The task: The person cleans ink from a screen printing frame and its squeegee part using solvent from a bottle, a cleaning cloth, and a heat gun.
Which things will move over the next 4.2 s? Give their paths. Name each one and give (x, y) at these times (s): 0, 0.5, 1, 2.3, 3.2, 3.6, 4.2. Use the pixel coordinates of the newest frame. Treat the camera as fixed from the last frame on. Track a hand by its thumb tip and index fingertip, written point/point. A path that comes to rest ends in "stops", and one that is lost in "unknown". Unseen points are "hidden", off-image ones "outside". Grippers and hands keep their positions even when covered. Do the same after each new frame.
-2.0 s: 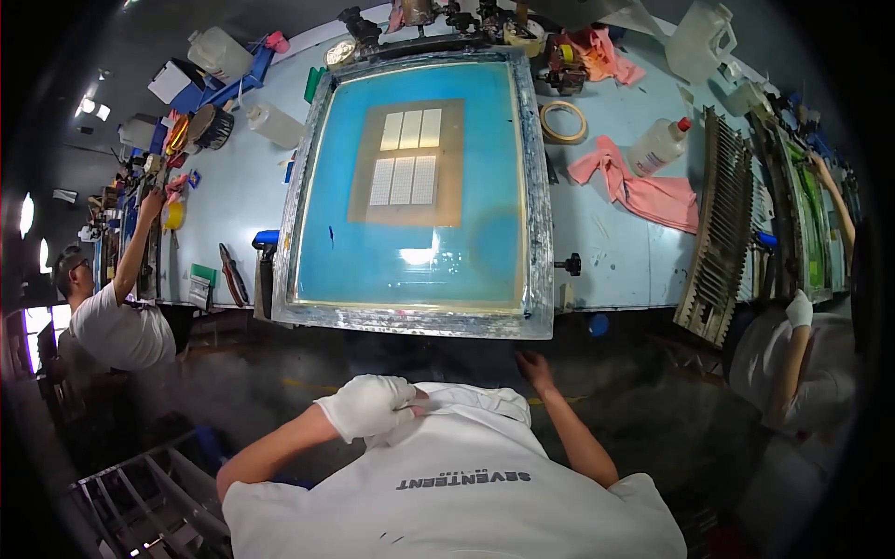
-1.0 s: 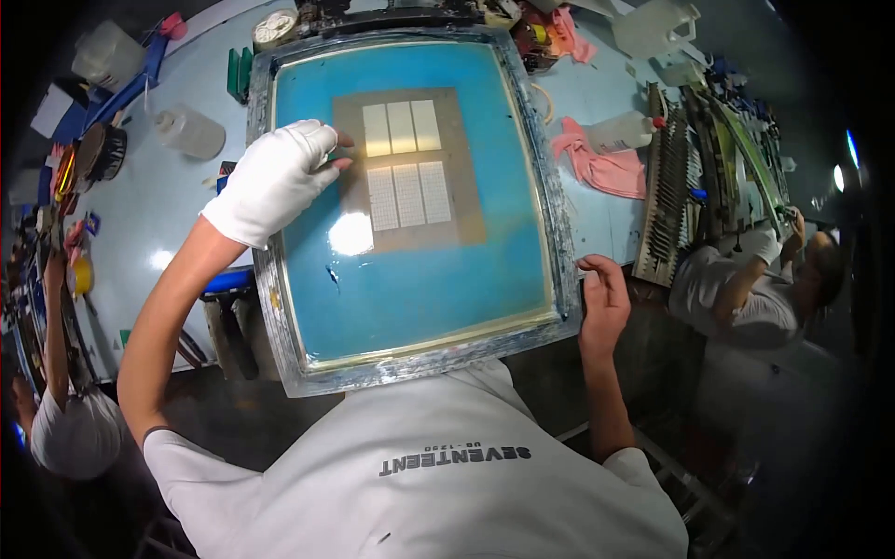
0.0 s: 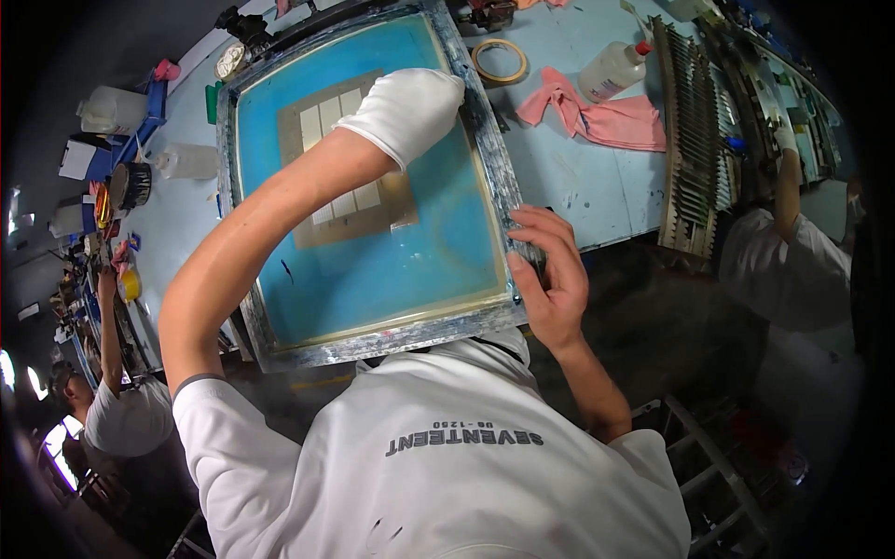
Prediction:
left hand: (441, 105)/(436, 100) (418, 90)/(403, 79) (335, 68)/(327, 69) (190, 258)/(189, 253) (195, 224)/(194, 230) stops
right hand: (512, 258)/(514, 235) (509, 256)/(511, 235) (510, 252)/(512, 233) (297, 173)/(299, 156) (280, 168)/(292, 155) stops

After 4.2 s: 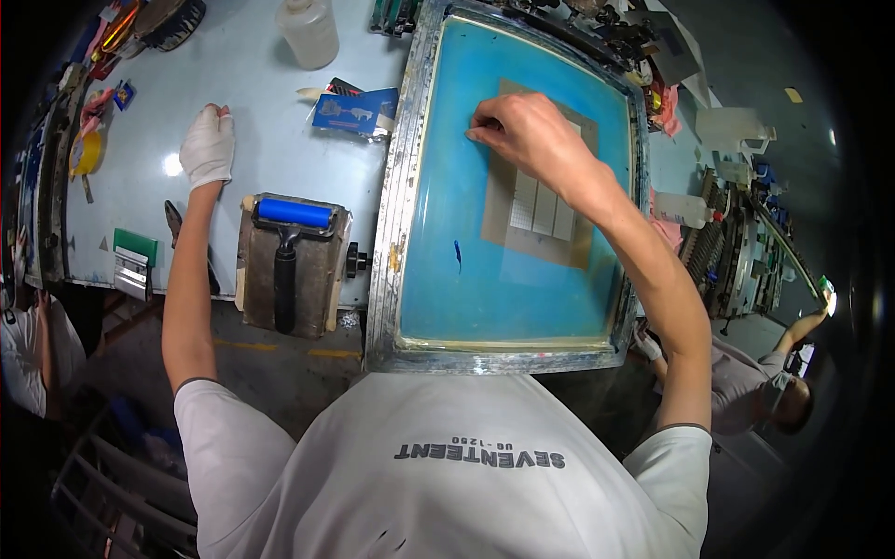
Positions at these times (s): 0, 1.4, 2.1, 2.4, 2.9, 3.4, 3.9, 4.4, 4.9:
left hand: (225, 111)/(217, 115) (226, 109)/(218, 115) (224, 111)/(216, 117) (225, 112)/(216, 118) (226, 107)/(218, 112) (269, 180)/(267, 152) (414, 320)/(403, 286) stops

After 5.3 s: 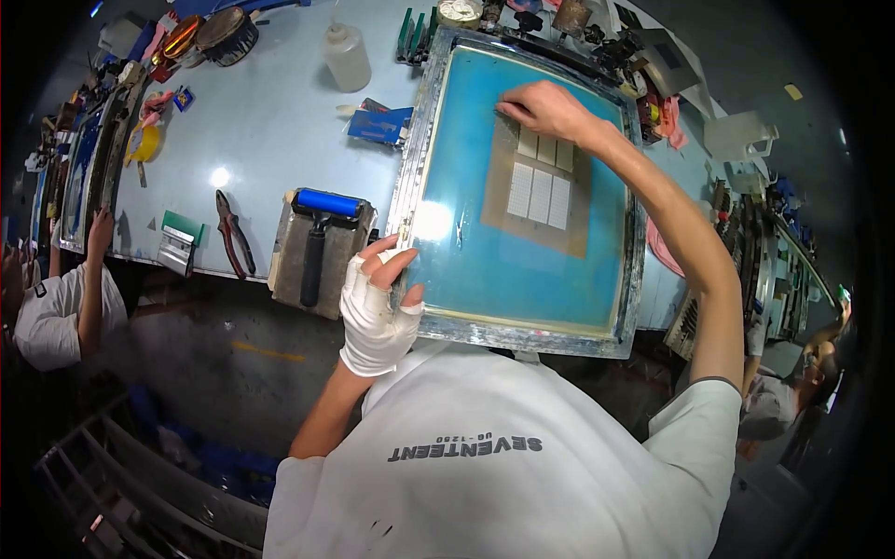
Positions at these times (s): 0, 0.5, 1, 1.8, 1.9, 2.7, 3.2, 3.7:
clear plastic film: (509, 129) (524, 128) (554, 144) (577, 155) (575, 152) (575, 143) (547, 137) (550, 151)
left hand: (420, 283)/(414, 252) (417, 280)/(414, 255) (411, 275)/(417, 252) (433, 253)/(444, 220) (441, 251)/(453, 219) (435, 226)/(439, 184) (406, 287)/(396, 248) (405, 285)/(402, 253)
right hand: (499, 112)/(513, 111) (526, 100)/(541, 101) (588, 127)/(598, 134) (637, 206)/(633, 219) (630, 189)/(629, 204) (609, 130)/(611, 148) (553, 104)/(584, 125) (567, 132)/(584, 148)

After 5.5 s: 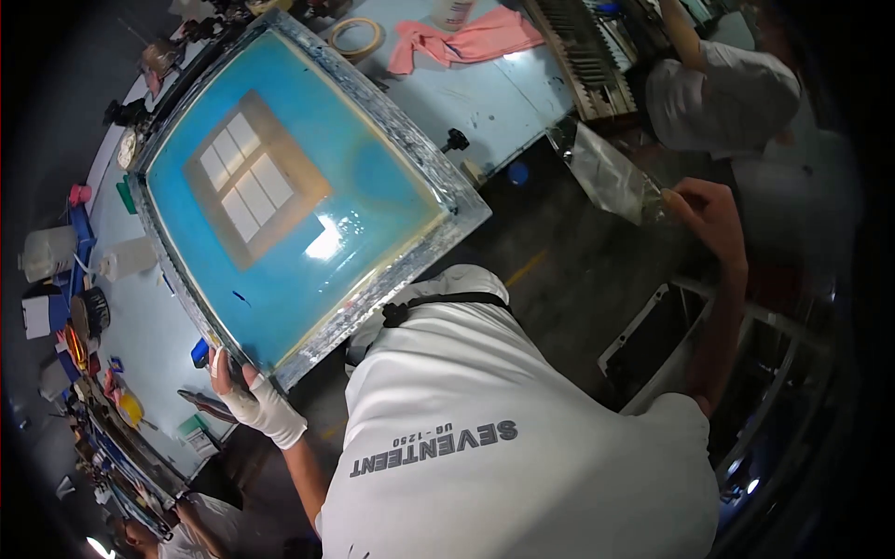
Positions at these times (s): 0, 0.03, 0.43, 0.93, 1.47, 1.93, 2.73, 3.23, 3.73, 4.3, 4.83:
pink cleaning cloth: (466, 41) (466, 41) (466, 41) (466, 41) (479, 36) outside (445, 58) (398, 68) (317, 184) (346, 185) (342, 185)
clear plastic film: (611, 175) (609, 184) (556, 231) hidden hidden hidden hidden hidden hidden hidden hidden
left hand: (246, 365)/(223, 353) (245, 364)/(222, 352) (244, 366)/(220, 354) (249, 366)/(226, 352) (250, 382)/(222, 372) (267, 128)/(237, 60) (436, 70)/(446, 38) (400, 149)/(388, 116) (331, 165)/(343, 140) (379, 178)/(393, 148) (346, 168)/(310, 133)
right hand: (674, 188)/(677, 202) (670, 195)/(676, 208) (561, 211)/(569, 225) (509, 173)/(495, 199) (442, 42)/(439, 27) outside outside (445, 34)/(424, 40) (372, 158)/(364, 153) (390, 182)/(371, 136) (383, 142)/(358, 145)

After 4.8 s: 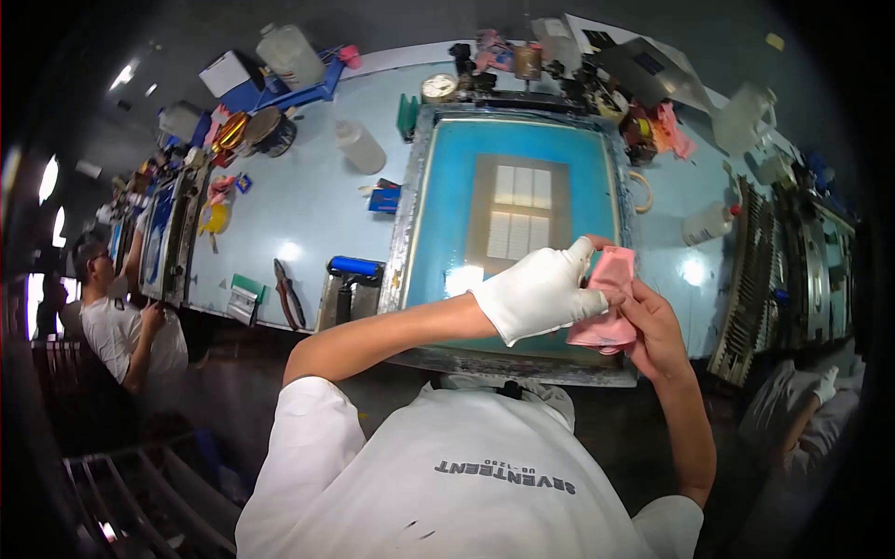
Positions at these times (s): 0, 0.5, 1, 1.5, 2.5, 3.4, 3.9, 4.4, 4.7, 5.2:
pink cleaning cloth: (607, 300) (628, 278) (622, 300) (631, 349) (501, 213) (478, 237) (402, 208) (542, 251) (621, 259) (498, 218)
large translucent solvent jug: (291, 56) (291, 56) (291, 56) (288, 57) (349, 259) (356, 287) (309, 253) (290, 140) (332, 87) (333, 93)
left hand: (614, 294)/(602, 248) (311, 147)/(320, 143) (304, 29)/(306, 37) (273, 29)/(273, 26) (374, 212)/(351, 209) (408, 255)/(407, 251) (312, 213)/(304, 212) (259, 111)/(264, 119) (299, 74)/(304, 76) (275, 175)/(283, 168)
right hand: (625, 292)/(607, 277) (637, 268)/(626, 253) (627, 288)/(621, 283) (638, 343)/(637, 329) (523, 203)/(502, 201) (498, 227)/(473, 224) (433, 194)/(396, 188) (567, 239)/(541, 227) (641, 247)/(622, 235) (534, 197)/(516, 180)

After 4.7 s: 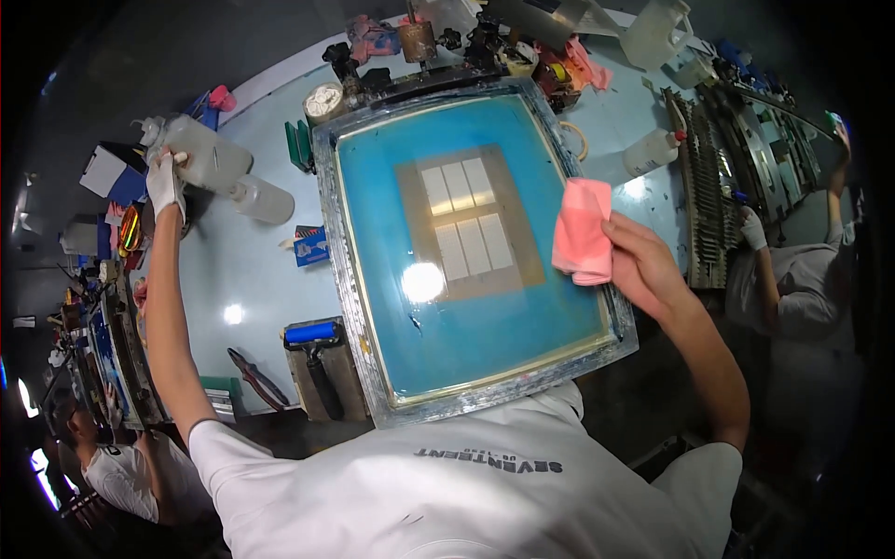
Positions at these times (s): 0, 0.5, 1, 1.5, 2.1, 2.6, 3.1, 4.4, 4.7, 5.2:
blue screen printing frame: (464, 245) (464, 245) (464, 245) (464, 245) (464, 245) (464, 245) (464, 245) (380, 47) (360, 33) (410, 37)
pink cleaning cloth: (583, 231) (438, 238) (397, 241) (454, 165) (446, 195) (464, 314) (443, 150) (648, 212) stops
large translucent solvent jug: (203, 152) (205, 170) stops
left hand: (166, 153)/(171, 152) (187, 286)/(191, 270) (384, 412)/(390, 397) (368, 414)/(380, 390) (214, 534)/(208, 518) (381, 406)/(351, 373) (381, 403)/(357, 375) unknown
right hand: (605, 218)/(577, 206) (467, 195)/(441, 184) (433, 204)/(402, 200) (461, 169)/(439, 161) (483, 185)/(461, 178) (504, 280)/(463, 274) (481, 169)/(450, 155) (630, 332)/(620, 335) (587, 318)/(586, 316) (585, 290)/(584, 289)

